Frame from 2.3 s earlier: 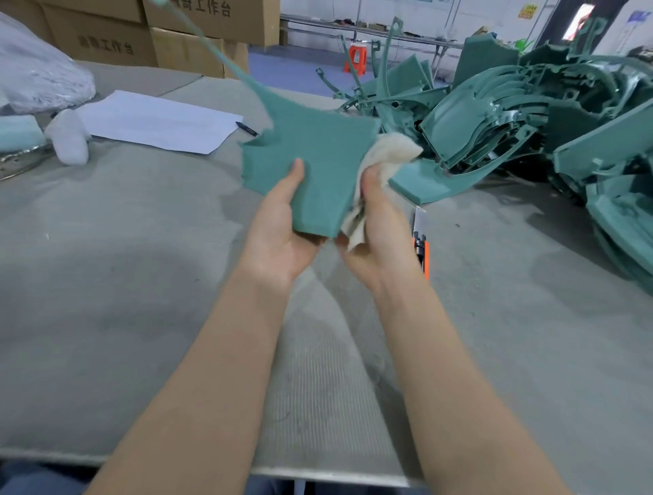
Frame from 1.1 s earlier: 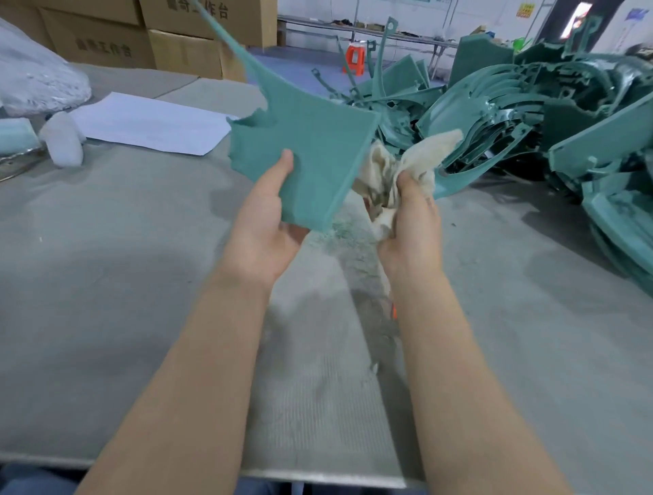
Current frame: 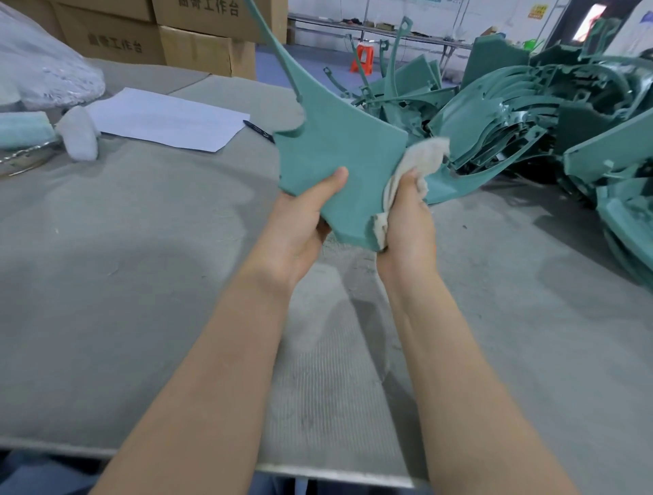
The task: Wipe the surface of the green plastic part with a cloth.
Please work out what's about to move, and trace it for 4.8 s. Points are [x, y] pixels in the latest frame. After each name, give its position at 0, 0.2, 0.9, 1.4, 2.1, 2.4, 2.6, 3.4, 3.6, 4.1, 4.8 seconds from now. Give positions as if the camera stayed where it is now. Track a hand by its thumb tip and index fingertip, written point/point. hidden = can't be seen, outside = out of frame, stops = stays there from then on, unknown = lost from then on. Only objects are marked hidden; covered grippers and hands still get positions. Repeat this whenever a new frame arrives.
green plastic part: [340, 158] [306, 138] [265, 139] [294, 152] [302, 144] [279, 152] [275, 155] [372, 163] [379, 187] [360, 172] [354, 189]
off-white cloth: [413, 168] [354, 173] [325, 194] [392, 185] [403, 183] [376, 168] [361, 180] [438, 169] [458, 182] [435, 171] [422, 167]
left hand: [345, 174]/[343, 153] [319, 163]/[321, 149] [277, 149]/[299, 145] [297, 160]/[305, 154] [308, 156]/[313, 150] [275, 155]/[292, 153] [288, 164]/[294, 156] [369, 187]/[379, 180] [382, 206]/[391, 197] [341, 170]/[349, 177] [341, 170]/[354, 158]
right hand: [402, 168]/[371, 180] [346, 186]/[333, 187] [326, 186]/[317, 174] [395, 180]/[366, 192] [415, 172]/[387, 180] [360, 171]/[357, 170] [323, 193]/[339, 177] [418, 168]/[406, 171] [440, 174]/[424, 186] [409, 169]/[402, 174] [446, 131]/[456, 123]

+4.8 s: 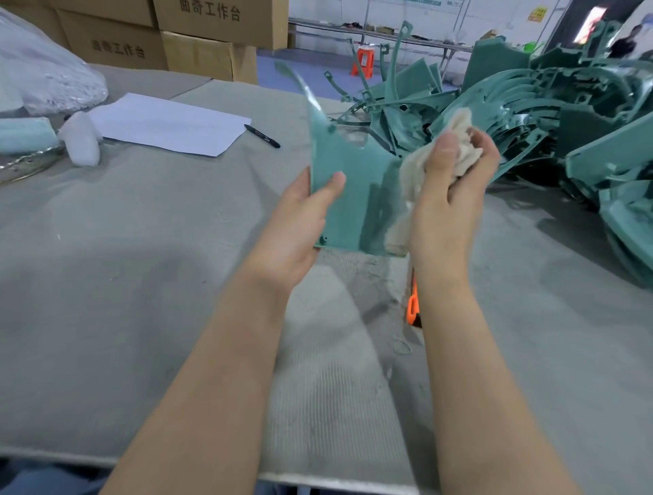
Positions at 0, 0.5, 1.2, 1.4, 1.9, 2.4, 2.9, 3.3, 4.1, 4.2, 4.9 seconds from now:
green plastic part: [355, 194] [344, 202] [346, 213] [374, 265] [300, 165] [314, 147] [276, 149] [285, 147] [185, 159] [197, 159] [192, 159]
off-white cloth: [423, 171] [379, 147] [419, 198] [500, 186] [417, 167] [384, 165] [340, 203] [351, 214] [321, 260] [332, 233] [386, 215]
left hand: [342, 175]/[355, 163] [353, 171]/[371, 173] [321, 191]/[331, 182] [343, 220]/[357, 224] [273, 146]/[339, 173] [338, 156]/[348, 153] [294, 156]/[317, 164] [289, 155]/[292, 148] [168, 160]/[171, 159] [186, 159]/[190, 159] [175, 158]/[184, 155]
right hand: [447, 136]/[457, 127] [372, 176]/[372, 152] [415, 186]/[418, 196] [514, 178]/[512, 179] [386, 168]/[389, 199] [373, 172]/[381, 163] [345, 182]/[341, 174] [351, 177]/[352, 209] [317, 245]/[331, 256] [325, 209]/[343, 236] [383, 180]/[357, 213]

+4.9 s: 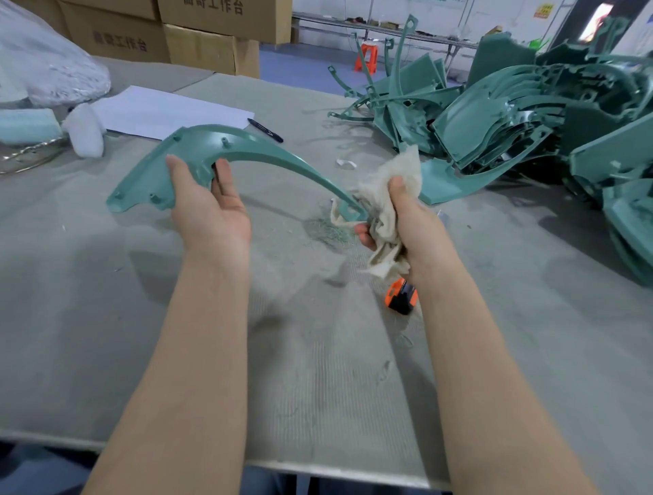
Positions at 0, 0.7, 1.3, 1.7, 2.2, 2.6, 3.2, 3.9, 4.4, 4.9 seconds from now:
green plastic part: [196, 151] [200, 149] [239, 129] [338, 168] [342, 147] [345, 130] [349, 142] [330, 175] [353, 165] [352, 145]
off-white cloth: [388, 209] [353, 224] [397, 203] [385, 196] [372, 223] [361, 244] [309, 142] [375, 136] [419, 182] [392, 200]
left hand: [179, 150]/[187, 148] [180, 149]/[191, 146] [229, 136]/[232, 130] [342, 179]/[347, 178] [308, 131]/[358, 148] [305, 145]/[311, 134] [282, 141]/[326, 140] [298, 138]/[357, 146] [300, 137]/[331, 141] [347, 152]/[349, 140]
right hand: [386, 175]/[359, 207] [350, 190]/[348, 217] [414, 160]/[385, 183] [376, 186]/[366, 193] unknown

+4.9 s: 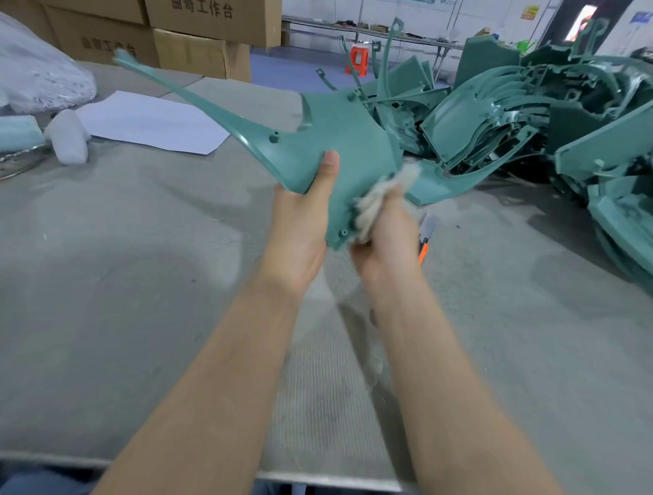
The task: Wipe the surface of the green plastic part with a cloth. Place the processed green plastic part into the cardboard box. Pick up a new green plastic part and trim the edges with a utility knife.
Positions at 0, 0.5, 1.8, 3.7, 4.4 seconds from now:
green plastic part: [337, 148] [221, 119] outside hidden hidden
off-white cloth: [380, 202] [284, 234] hidden [417, 190] [430, 180]
left hand: [332, 155]/[334, 144] [228, 126]/[225, 128] outside [393, 183]/[397, 181] [414, 178]/[419, 183]
right hand: [390, 178]/[364, 182] [323, 175]/[322, 213] outside [452, 200]/[444, 196] [457, 183]/[439, 186]

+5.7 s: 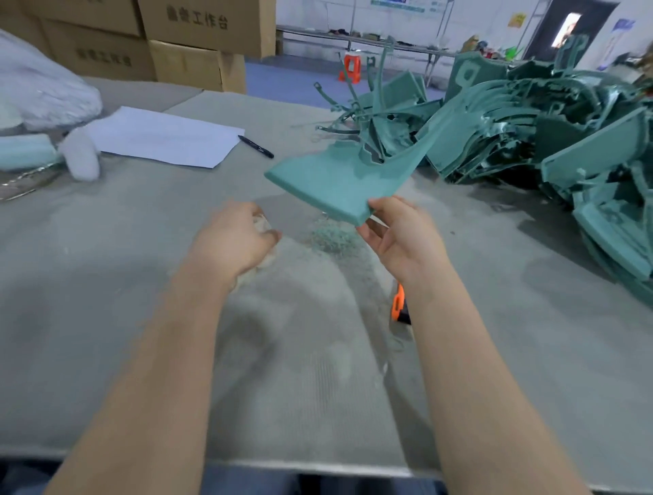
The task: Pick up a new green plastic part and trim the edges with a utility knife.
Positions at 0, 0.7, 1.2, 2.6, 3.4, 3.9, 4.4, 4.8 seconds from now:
off-white cloth: [260, 233] [185, 276] stops
orange utility knife: [400, 303] [400, 303] [425, 230] [407, 195] [321, 222] [405, 195] [351, 212] [367, 200]
green plastic part: [342, 182] [324, 195] [289, 200] [292, 203] [296, 180] [316, 197] [308, 195] [314, 186]
left hand: [277, 231]/[267, 227] [321, 196]/[324, 196] [265, 201]/[268, 200] [246, 209]/[259, 203] [268, 199]/[276, 191] [278, 208]/[285, 202] [281, 207]/[296, 196] [282, 205]/[289, 199]
right hand: [364, 202]/[368, 194] [362, 203]/[357, 213] [415, 211]/[422, 230] [395, 203]/[402, 175] [322, 237]/[313, 209] [398, 183]/[399, 220] [328, 201]/[349, 231] [348, 189]/[360, 223]

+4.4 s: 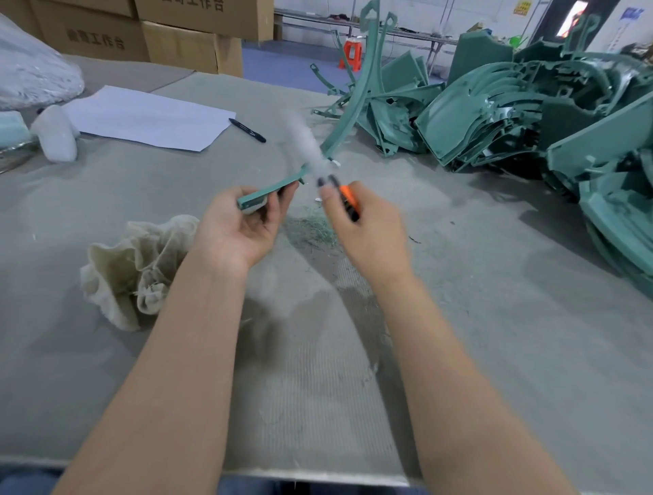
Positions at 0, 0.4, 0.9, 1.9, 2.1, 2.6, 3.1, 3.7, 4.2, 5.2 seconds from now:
orange utility knife: [343, 198] [360, 184] [368, 188] [372, 186] [371, 189] [331, 203] [345, 190] [364, 230] [423, 217] [403, 197]
green plastic part: [296, 179] [303, 169] [310, 173] [306, 165] [308, 165] [304, 154] [285, 168] [323, 133] [237, 152] [296, 178]
left hand: [268, 192]/[283, 181] [270, 191]/[276, 184] [279, 195]/[278, 187] [279, 189]/[288, 179] [281, 187]/[284, 177] [276, 184]/[284, 173] [268, 180]/[279, 173] [320, 158]/[336, 146] [251, 163]/[261, 161] [282, 182]/[284, 175]
right hand: [318, 186]/[341, 219] [340, 174]/[353, 210] [354, 174]/[374, 213] [355, 171]/[373, 211] [354, 175]/[373, 214] [309, 191]/[332, 225] [321, 180]/[342, 215] [343, 238]/[343, 231] [398, 216]/[402, 225] [404, 160]/[390, 193]

